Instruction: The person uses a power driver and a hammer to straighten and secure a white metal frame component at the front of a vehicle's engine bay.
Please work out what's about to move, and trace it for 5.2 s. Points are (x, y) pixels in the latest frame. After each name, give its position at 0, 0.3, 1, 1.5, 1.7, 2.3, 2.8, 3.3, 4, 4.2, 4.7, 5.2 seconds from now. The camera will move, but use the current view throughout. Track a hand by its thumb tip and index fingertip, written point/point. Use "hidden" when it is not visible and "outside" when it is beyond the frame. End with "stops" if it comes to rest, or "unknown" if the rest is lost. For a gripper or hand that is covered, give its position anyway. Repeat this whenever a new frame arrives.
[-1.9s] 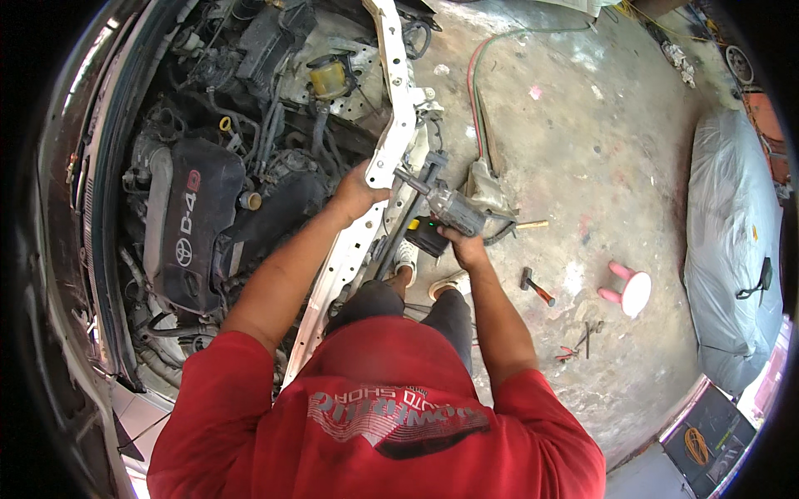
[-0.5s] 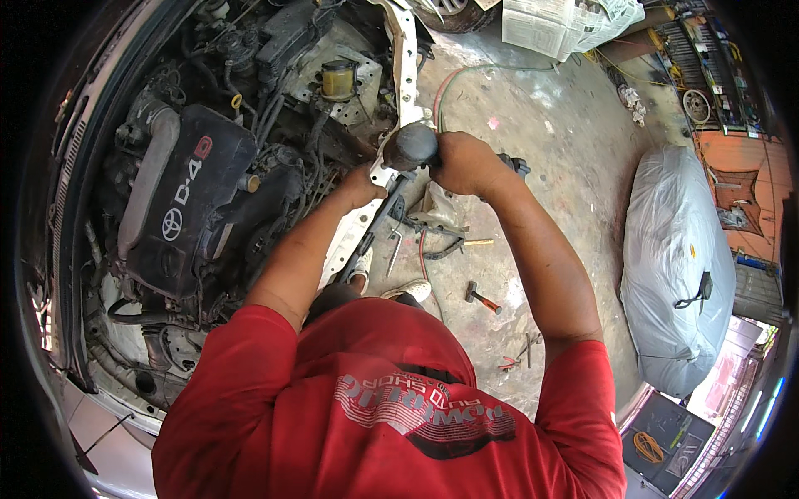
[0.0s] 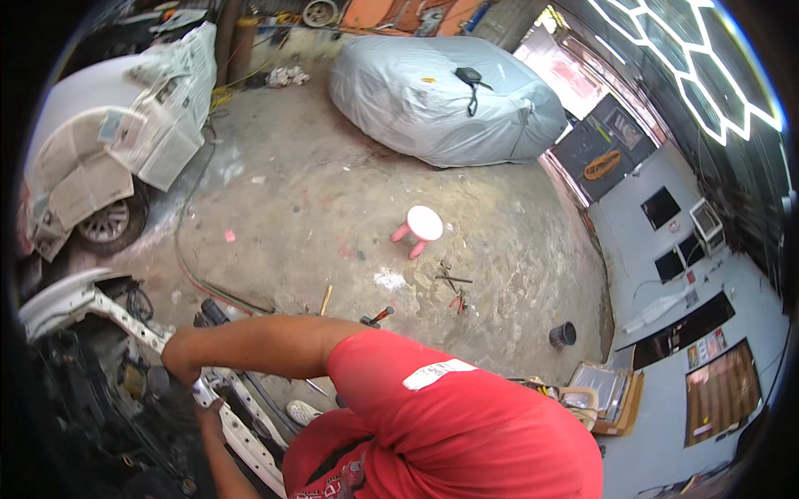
cordless impact driver: (169, 372) (165, 382) (176, 384) (181, 384) (182, 383) (286, 329) (352, 352) (324, 378) (387, 387) (405, 395) (396, 457) outside
left hand: (211, 408)/(184, 394) (216, 409)/(191, 392) (219, 404)/(194, 394) (220, 403)/(195, 393) (221, 403)/(198, 393) (234, 432)/(205, 436) outside outside outside outside outside (399, 488)/(384, 489)
right hand: (184, 388)/(178, 378) (191, 396)/(186, 385) (195, 378)/(191, 372) (199, 374)/(194, 371) (196, 372)/(191, 369) (296, 340)/(275, 330) (365, 357)/(356, 358) (341, 383)/(329, 383) (402, 393)/(392, 392) (419, 403)/(412, 401) (413, 459)/(395, 461) outside

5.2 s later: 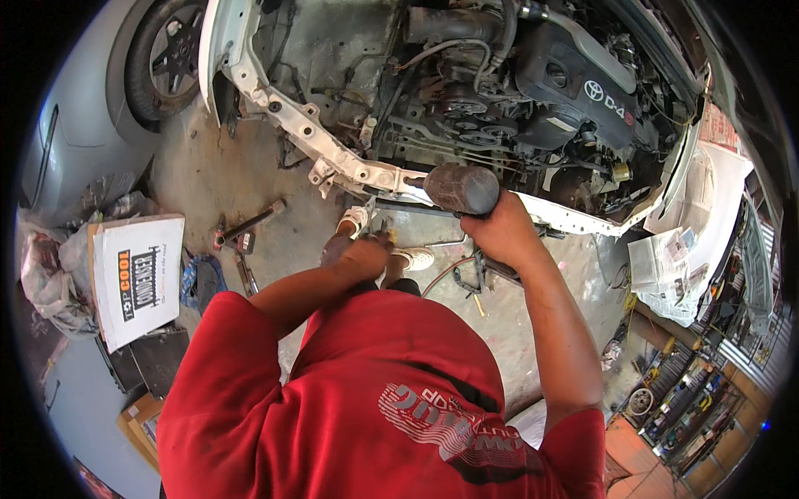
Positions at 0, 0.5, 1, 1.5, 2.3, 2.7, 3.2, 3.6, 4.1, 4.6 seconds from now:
cordless impact driver: (466, 195) (444, 182) (448, 178) (449, 185) (392, 290) (365, 252) (351, 232) (350, 231) (370, 243) (315, 312)
left hand: (383, 264)/(388, 248) (326, 258)/(321, 245) (330, 255)/(323, 242) (358, 250)/(358, 233) (404, 162)/(386, 153) (403, 154)/(382, 143) (398, 149)/(380, 140) (399, 150)/(379, 142) (394, 139)/(381, 126) (403, 130)/(390, 114)
right hand: (468, 218)/(474, 197) (466, 201)/(450, 164) (469, 197)/(448, 164) (483, 194)/(453, 159) (367, 312)/(395, 281) (345, 259)/(357, 242) (338, 236)/(347, 226) (333, 232)/(347, 223) (356, 248)/(389, 236) (307, 321)/(315, 317)

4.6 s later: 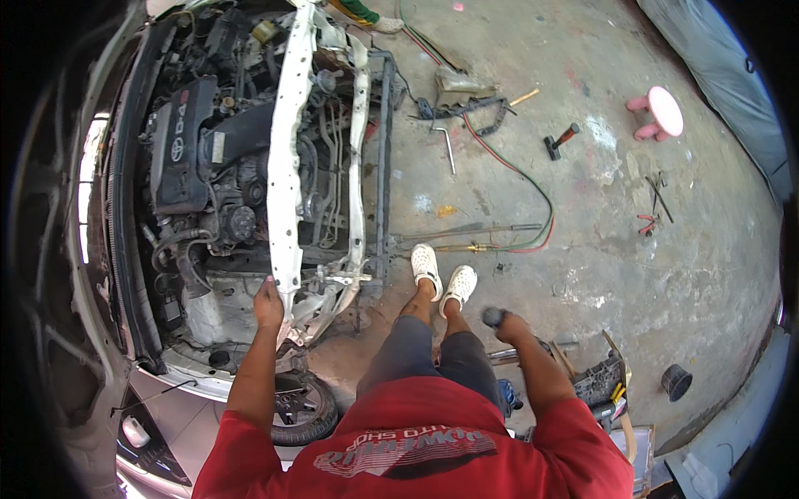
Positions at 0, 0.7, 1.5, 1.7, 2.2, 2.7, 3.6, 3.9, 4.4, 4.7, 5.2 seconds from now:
cordless impact driver: (496, 319) (530, 335) (534, 372) (537, 374) (506, 390) (572, 407) (587, 399) (589, 402) (593, 404) (607, 379) hidden
small metal dolly block: hidden hidden hidden hidden hidden hidden hidden hidden hidden (621, 384) (683, 327)
left hand: (266, 274)/(268, 275) (303, 201)/(279, 196) (299, 120)/(308, 125) (306, 113)/(309, 115) (334, 153)/(329, 148) (461, 100)/(453, 95) (467, 219)/(453, 204) (467, 231)/(447, 210) (441, 242)/(432, 236) (463, 256)/(455, 254) (657, 172)/(644, 162)
right hand: (500, 332)/(503, 320) (522, 349)/(528, 334) (517, 390)/(520, 396) (507, 392)/(507, 394) (489, 397)/(488, 394) (573, 405)/(571, 406) (588, 393)/(578, 401) (586, 393)/(576, 401) (582, 402)/(577, 411) (620, 381)/(620, 387) (680, 323)/(681, 326)

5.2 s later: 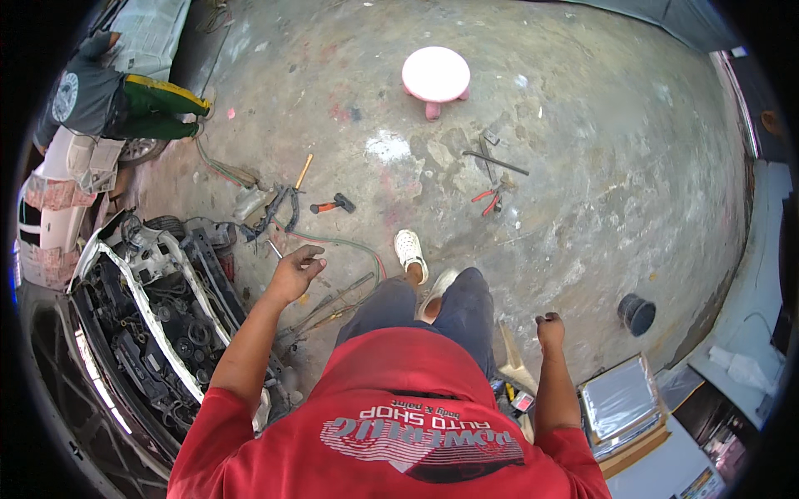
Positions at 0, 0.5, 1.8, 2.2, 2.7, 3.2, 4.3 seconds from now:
wooden-handled body hammer: (303, 173) (303, 173) (303, 173) (303, 173) (308, 178) (314, 124) (170, 232)
small metal dolly block: (547, 318) (523, 191) (352, 253) (376, 303) (368, 285) (360, 269) (215, 340)
left hand: (324, 265)/(320, 253) (373, 329)/(352, 320) (349, 256)/(344, 256) (378, 288)/(378, 299) (406, 270)/(408, 285) (355, 261)/(364, 274) (211, 347)/(213, 335)
right hand: (537, 318)/(547, 315) (518, 194)/(524, 187) (358, 235)/(355, 228) (337, 156)/(337, 153) (320, 166)/(316, 161) (332, 104)/(336, 97) (181, 212)/(182, 204)

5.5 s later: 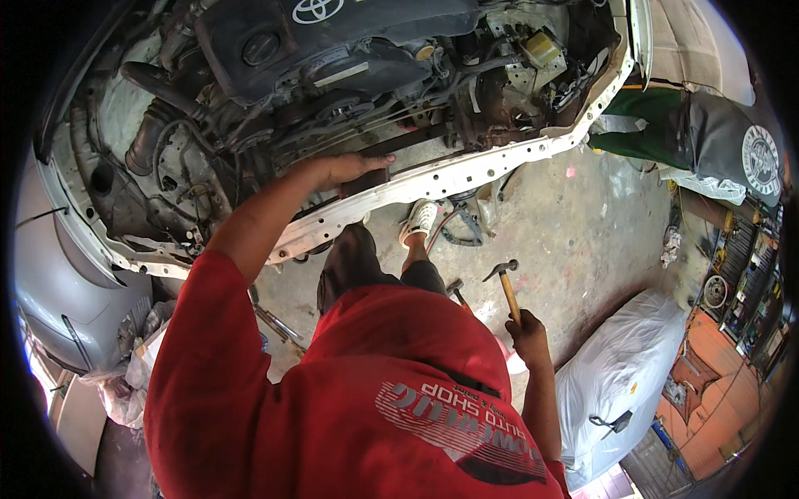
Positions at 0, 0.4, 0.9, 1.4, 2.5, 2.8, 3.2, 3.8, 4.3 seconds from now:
wooden-handled body hammer: (509, 294) (480, 282) (424, 250) (391, 239) (387, 238) (373, 232) (381, 226) (444, 279) (460, 304)
small metal dolly block: (363, 182) (350, 158) (344, 174) (357, 168) (373, 162) (376, 162) (379, 165) (317, 124) hidden
left hand: (392, 162)/(378, 180) (371, 174)/(343, 146) (361, 190)/(343, 161) (368, 185)/(357, 150) (384, 177)/(372, 140) (387, 175)/(377, 140) (391, 180)/(378, 143) (336, 136)/(328, 106) (375, 165)/(379, 177)
right hand: (508, 324)/(513, 322) (475, 300)/(470, 301) (395, 249)/(391, 253) (371, 241)/(367, 242) (359, 240)/(353, 239) (356, 241)/(351, 237) (370, 240)/(364, 236) (420, 282)/(415, 280) (442, 320)/(437, 312)

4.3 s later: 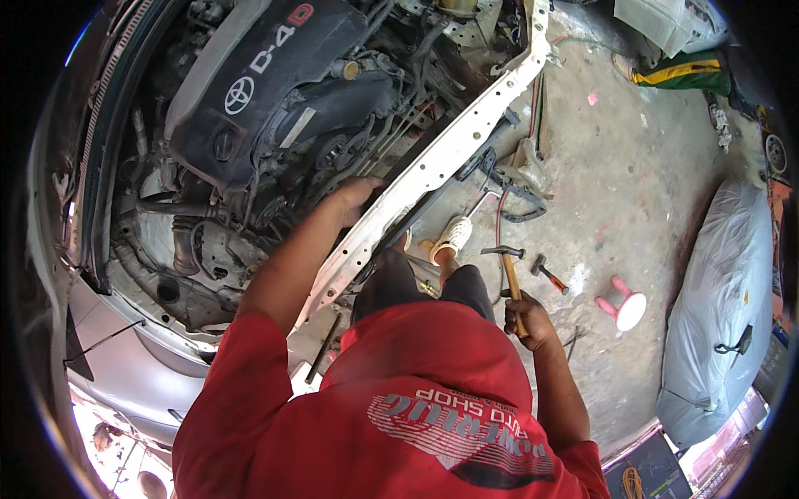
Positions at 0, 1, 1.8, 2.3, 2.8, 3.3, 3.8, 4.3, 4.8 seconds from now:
wooden-handled body hammer: (512, 279) (447, 256) (434, 238) (436, 230) stops
left hand: (382, 184)/(392, 192) (411, 196)/(417, 205) (416, 190)/(423, 194) (417, 191)/(423, 195) (410, 196)/(415, 200) (413, 200)/(417, 204) (418, 191)/(422, 196) (420, 188)/(424, 193) (424, 185)/(428, 191)
right hand: (510, 302)/(504, 296) (467, 288)/(470, 269) (438, 260)/(447, 248) (450, 265)/(459, 257) (456, 260)/(464, 251) (459, 257)/(465, 244) (451, 244)/(460, 233) (448, 244)/(455, 233) (446, 247)/(455, 239)

